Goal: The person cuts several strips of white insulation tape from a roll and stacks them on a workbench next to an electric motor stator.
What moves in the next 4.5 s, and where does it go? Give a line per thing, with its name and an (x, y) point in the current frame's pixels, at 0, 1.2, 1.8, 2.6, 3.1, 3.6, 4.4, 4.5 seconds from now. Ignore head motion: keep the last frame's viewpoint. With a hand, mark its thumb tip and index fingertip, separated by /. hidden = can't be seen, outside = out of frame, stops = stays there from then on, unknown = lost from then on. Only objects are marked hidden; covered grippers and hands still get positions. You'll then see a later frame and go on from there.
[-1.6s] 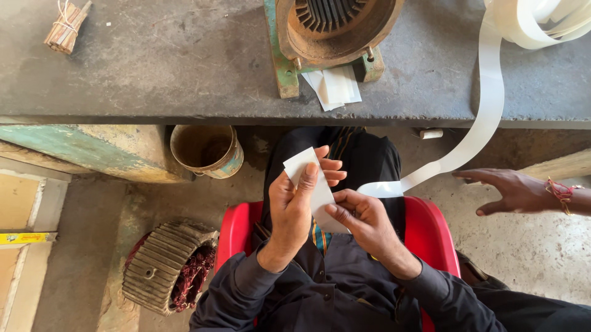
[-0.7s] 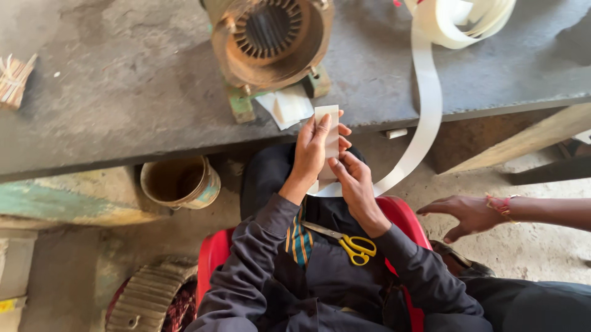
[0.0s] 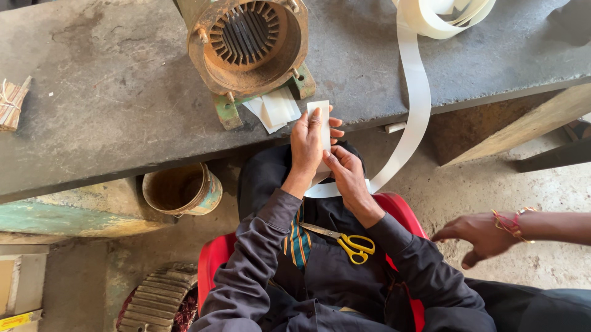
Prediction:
short white insulation strip: (321, 131) (318, 130) (287, 147) (295, 146) (293, 143) (287, 150) (295, 208) (291, 210)
left hand: (317, 110)/(330, 108) (313, 111)/(328, 108) (266, 131)/(282, 119) (274, 130)/(289, 119) (273, 125)/(288, 114) (263, 135)/(277, 122) (310, 198)/(309, 186) (309, 198)/(308, 183)
right hand: (326, 151)/(317, 153) (323, 155)/(316, 157) (312, 165)/(308, 166) (313, 168)/(311, 165) (313, 169)/(311, 165) (314, 171)/(313, 170) (316, 200)/(320, 189) (312, 200)/(314, 188)

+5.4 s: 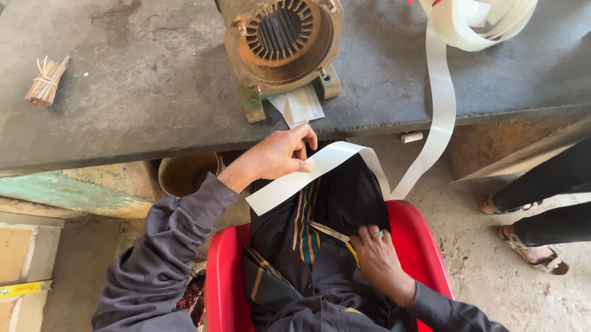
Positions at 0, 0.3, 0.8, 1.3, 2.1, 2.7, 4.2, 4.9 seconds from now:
yellow-handled scissors: (349, 243) (353, 240) (353, 229) (339, 214) stops
left hand: (309, 170)/(314, 144) (304, 175)/(320, 155) (310, 176)/(327, 154) (311, 179)/(328, 157) (312, 180)/(331, 157) (313, 182)/(331, 158) (312, 180)/(332, 157) (314, 181)/(339, 151)
right hand: (364, 254)/(355, 237) (367, 263)/(362, 228) (363, 267)/(346, 222) (350, 249)/(332, 205) (347, 247)/(331, 204) (351, 247)/(331, 203) (348, 244)/(332, 206) (350, 241)/(335, 207)

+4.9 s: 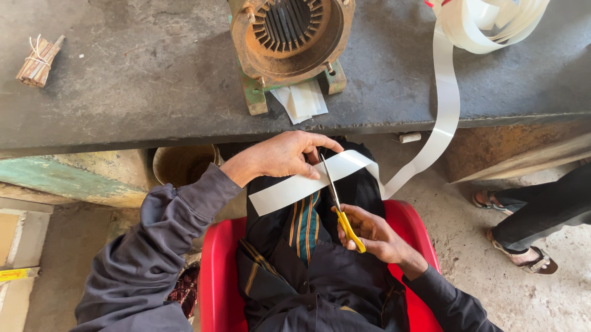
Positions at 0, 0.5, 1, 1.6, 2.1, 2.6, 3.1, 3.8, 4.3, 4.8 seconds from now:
yellow-handled scissors: (341, 214) (342, 216) (343, 219) (342, 221) (341, 221) (359, 236) (360, 241) stops
long white insulation tape with roll: (445, 124) (445, 124) (445, 124) (445, 125) (444, 125) (445, 131) (449, 134) (473, 133) (474, 118) (471, 105)
short white insulation strip: (285, 191) (285, 194) (286, 196) (286, 197) (285, 199) (276, 206) (284, 202) (350, 182) (376, 161) (418, 158)
short white insulation strip: hidden hidden hidden hidden hidden hidden hidden hidden (352, 177) (302, 131)
left hand: (316, 180)/(343, 151) (317, 181)/(340, 164) (317, 186)/(341, 166) (319, 188)/(344, 165) (317, 194)/(344, 168) (306, 201)/(331, 179) (315, 195)/(337, 178) (366, 162)/(380, 137) (350, 168)/(351, 163) (303, 127)/(310, 94)
right hand: (349, 242)/(335, 207) (350, 245)/(334, 209) (353, 248)/(336, 212) (352, 248)/(336, 214) (347, 250)/(336, 215) (367, 254)/(361, 231) (350, 224)/(362, 186) (369, 171)/(379, 156) (397, 153)/(399, 147) (450, 150)/(457, 129)

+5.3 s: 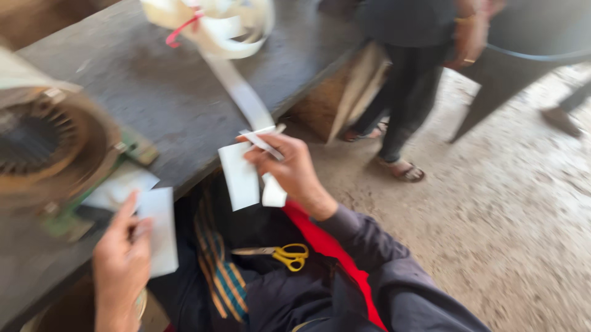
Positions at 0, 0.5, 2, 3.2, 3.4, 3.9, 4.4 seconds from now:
long white insulation tape with roll: (249, 103) (234, 121) (230, 122) (230, 126) (240, 128) (248, 132) (243, 135)
short white insulation strip: (240, 175) (243, 176) (232, 190) (222, 214) (218, 217) (191, 237) (173, 238)
short white insulation strip: (158, 231) (159, 211) (148, 179) (134, 185) (129, 185) stops
left hand: (150, 220)/(135, 191) (132, 218)/(112, 198) (122, 194)/(109, 174) (187, 210)/(153, 186) (214, 229)/(215, 220) (184, 238)/(187, 243) (162, 244)/(170, 236)
right hand: (248, 156)/(242, 139) (250, 153)/(249, 137) (240, 167)/(237, 151) (225, 193)/(218, 176) (223, 197)/(217, 183) (218, 186)/(197, 187) (203, 213)/(187, 196)

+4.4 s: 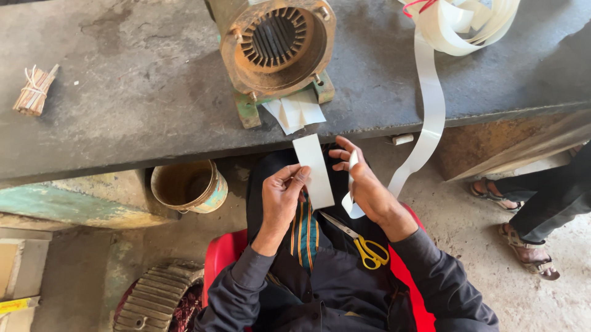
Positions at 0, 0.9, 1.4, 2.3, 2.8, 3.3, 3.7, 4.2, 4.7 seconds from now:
short white insulation strip: (314, 172) (318, 178) (321, 176) (307, 166) (295, 169) (307, 167) (297, 196) (295, 188) (324, 152)
left hand: (307, 170)/(311, 168) (313, 177)/(312, 171) (313, 178)/(314, 174) (299, 171)/(297, 168) (284, 170)/(290, 166) (298, 178)/(293, 166) (285, 178)/(304, 158) (289, 168)/(299, 158) (320, 128)/(333, 122)
right hand: (356, 168)/(339, 146) (354, 166)/(356, 145) (344, 160)/(341, 149) (316, 186)/(318, 179) (343, 167)/(325, 170) (318, 187)/(312, 185) (308, 200)/(303, 207) (303, 205)/(300, 205) (325, 176)/(322, 170)

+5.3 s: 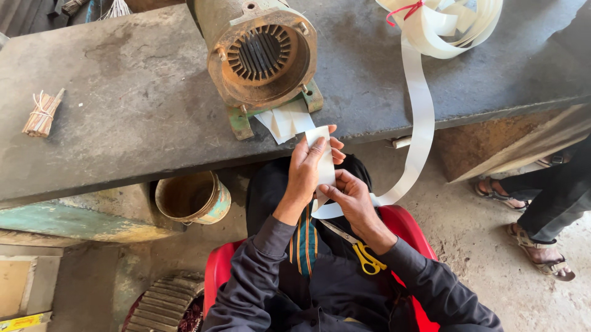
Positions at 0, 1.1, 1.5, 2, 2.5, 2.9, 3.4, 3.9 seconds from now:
right hand: (323, 187)/(321, 179) (321, 190)/(319, 182) (321, 190)/(319, 184) (321, 191)/(319, 184) (321, 191)/(318, 185) (320, 191)/(318, 185) (320, 193)/(317, 187) (318, 196)/(315, 189)

